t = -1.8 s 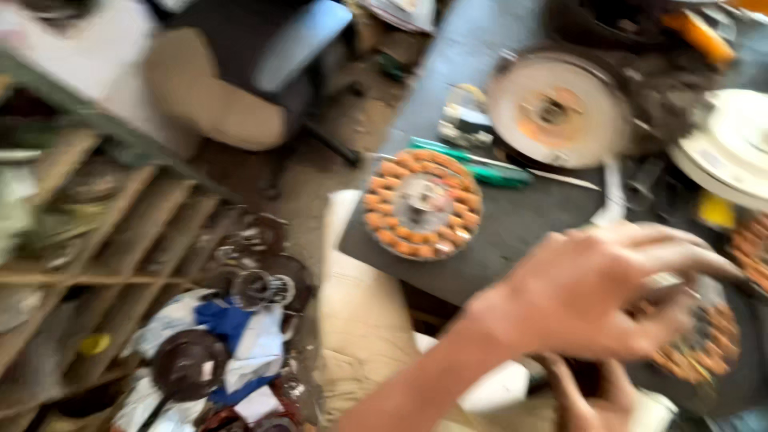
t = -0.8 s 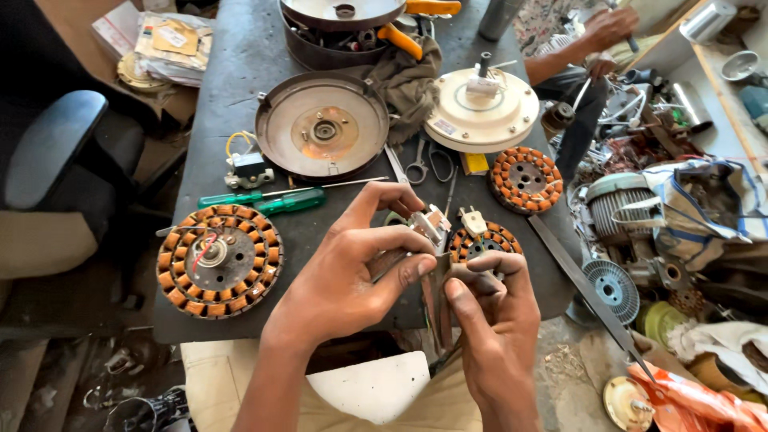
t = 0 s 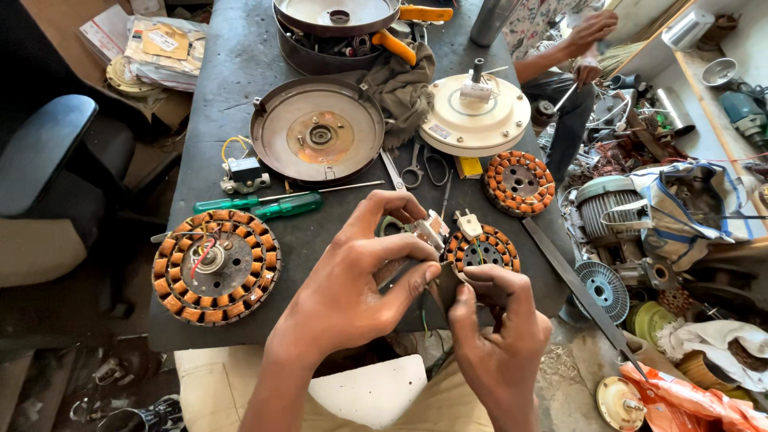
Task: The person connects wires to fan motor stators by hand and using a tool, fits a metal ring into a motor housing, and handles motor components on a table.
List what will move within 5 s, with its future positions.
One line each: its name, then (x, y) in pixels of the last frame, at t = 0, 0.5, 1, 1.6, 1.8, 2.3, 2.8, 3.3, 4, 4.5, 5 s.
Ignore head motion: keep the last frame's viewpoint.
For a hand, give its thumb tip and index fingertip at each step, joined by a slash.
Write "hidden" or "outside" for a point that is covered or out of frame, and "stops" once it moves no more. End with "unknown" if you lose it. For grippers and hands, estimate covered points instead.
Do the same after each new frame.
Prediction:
brown sandpaper strip: (444, 288) (429, 305) (442, 283) (448, 285) (471, 265) (444, 247) (453, 261) (412, 278) (372, 294) (374, 288) hidden
laminated steel motor stator with white plastic ends: (406, 252) (400, 252) (402, 251) (399, 246) (398, 247) (395, 248) (394, 245) (381, 244) (359, 237) (365, 237) (370, 238)
left hand: (432, 277)/(427, 260) (425, 270)/(423, 255) (430, 270)/(428, 254) (426, 258)/(430, 239) (435, 261)/(431, 241) (428, 277)/(427, 249) (427, 272)/(411, 254) (414, 247)/(409, 219) (388, 235)/(389, 221) (394, 235)/(392, 224) (399, 235)/(397, 224)
right hand: (463, 287)/(478, 269) (441, 338)/(434, 309) (434, 305)/(450, 288) (456, 303)/(465, 286) (463, 297)/(473, 266) (429, 286)/(441, 258) (442, 287)/(454, 267) (384, 297)/(380, 285) (376, 324)/(364, 291) (368, 311)/(364, 288) (359, 313)/(361, 293)

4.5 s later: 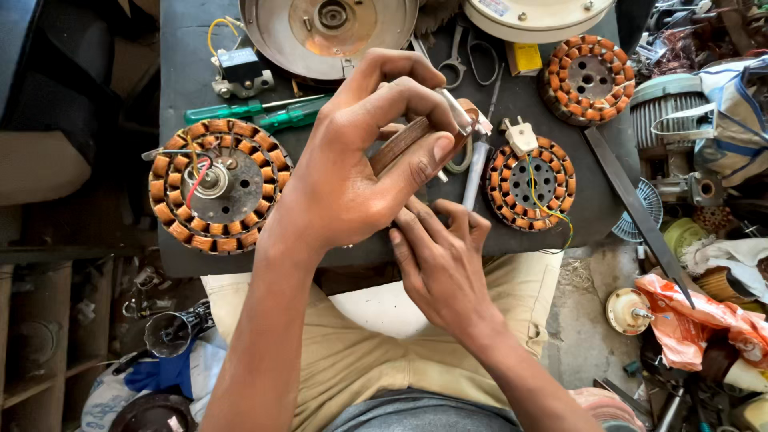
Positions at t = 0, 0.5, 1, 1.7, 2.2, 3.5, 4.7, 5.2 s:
laminated steel motor stator with white plastic ends: (403, 146) (411, 148) (413, 149) (410, 151) (410, 153) (410, 159) (417, 162) (421, 160)
left hand: (444, 144)/(444, 128) (453, 144)/(452, 129) (454, 149)/(450, 133) (455, 153)/(447, 134) (457, 151)/(448, 133) (458, 159)/(450, 144) (458, 158)/(455, 143) (469, 152)/(462, 137)
right hand: (396, 236)/(391, 209) (387, 238)/(388, 215) (385, 238)/(386, 219) (379, 240)/(381, 224) (393, 236)/(397, 214) (402, 228)/(409, 225) (397, 237)/(399, 229) (404, 231)/(406, 224)

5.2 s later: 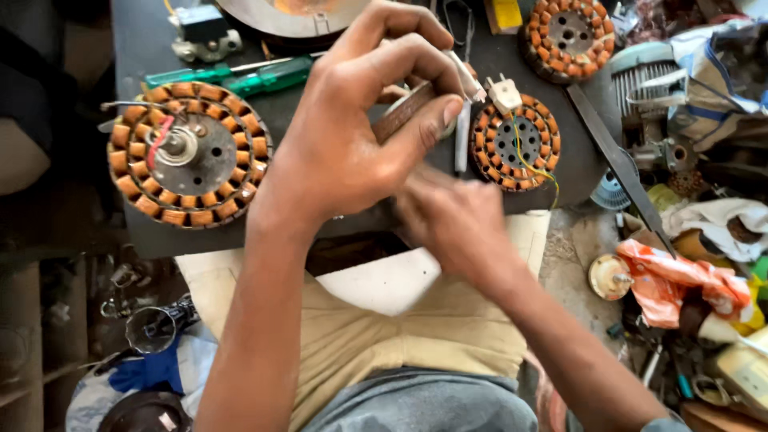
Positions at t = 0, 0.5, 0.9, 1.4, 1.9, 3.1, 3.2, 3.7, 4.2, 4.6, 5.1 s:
brown sandpaper strip: hidden hidden hidden (425, 169) (422, 190) (452, 161) (447, 161) (463, 174) (435, 224) (436, 225) (429, 219)
left hand: (454, 103)/(446, 86) (462, 92)/(456, 84) (462, 90)/(461, 77) (444, 97)/(449, 74) (452, 105)/(450, 86) (452, 99)/(449, 83) (451, 103)/(449, 83) (448, 106)/(451, 82) (455, 108)/(457, 86) (446, 97)/(446, 82) (445, 99)/(445, 85)
right hand: (389, 203)/(390, 195) (391, 197)/(389, 184) (408, 183)/(403, 153) (423, 189)/(427, 163) (424, 205)/(429, 177) (459, 185)/(466, 173) (459, 186)/(466, 174) (451, 167)/(462, 144) (437, 179)/(434, 161) (447, 190)/(453, 168) (433, 200)/(438, 175)

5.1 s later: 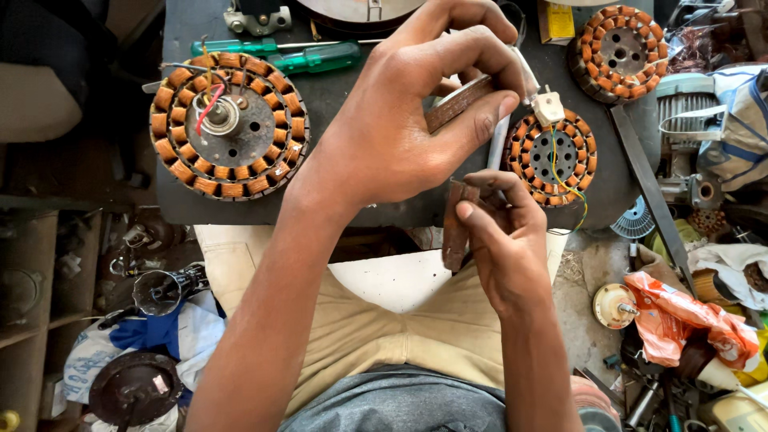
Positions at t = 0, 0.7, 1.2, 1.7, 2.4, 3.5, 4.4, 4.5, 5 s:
brown sandpaper strip: (457, 224) hidden hidden hidden hidden hidden (445, 201) (449, 197) (438, 187)
laminated steel motor stator with white plastic ends: (458, 106) (456, 104) (458, 105) (466, 108) (463, 109) (467, 110) (459, 104) (461, 103) (448, 91)
left hand: (502, 104)/(505, 89) (504, 107)/(508, 85) (503, 107)/(507, 87) (507, 118)/(506, 100) (506, 109)/(513, 89) (498, 103)/(510, 89) (497, 104)/(509, 84) (501, 103)/(510, 78) (495, 90)/(499, 68)
right hand: (464, 206)/(472, 182) (438, 184)/(428, 153) (441, 184)/(426, 156) (447, 187)/(432, 168) (445, 184)/(430, 165) (435, 184)/(423, 164) (463, 187)/(462, 177) (461, 186)/(460, 177) (426, 181)/(431, 165)

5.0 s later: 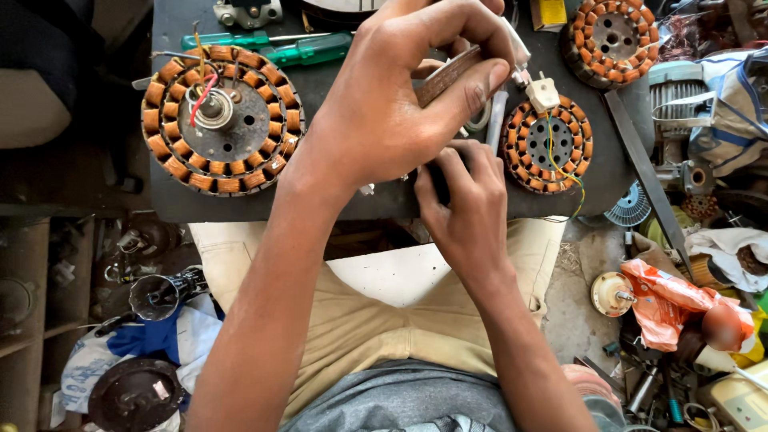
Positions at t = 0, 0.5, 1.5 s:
brown sandpaper strip: (437, 178) (433, 168) (424, 147)
laminated steel motor stator with white plastic ends: (448, 78) (454, 77) (416, 98)
left hand: (495, 76)/(499, 53) (501, 66)/(504, 51) (482, 56)/(482, 55)
right hand: (424, 172)/(429, 155) (438, 175)/(426, 153) (437, 170)/(417, 145)

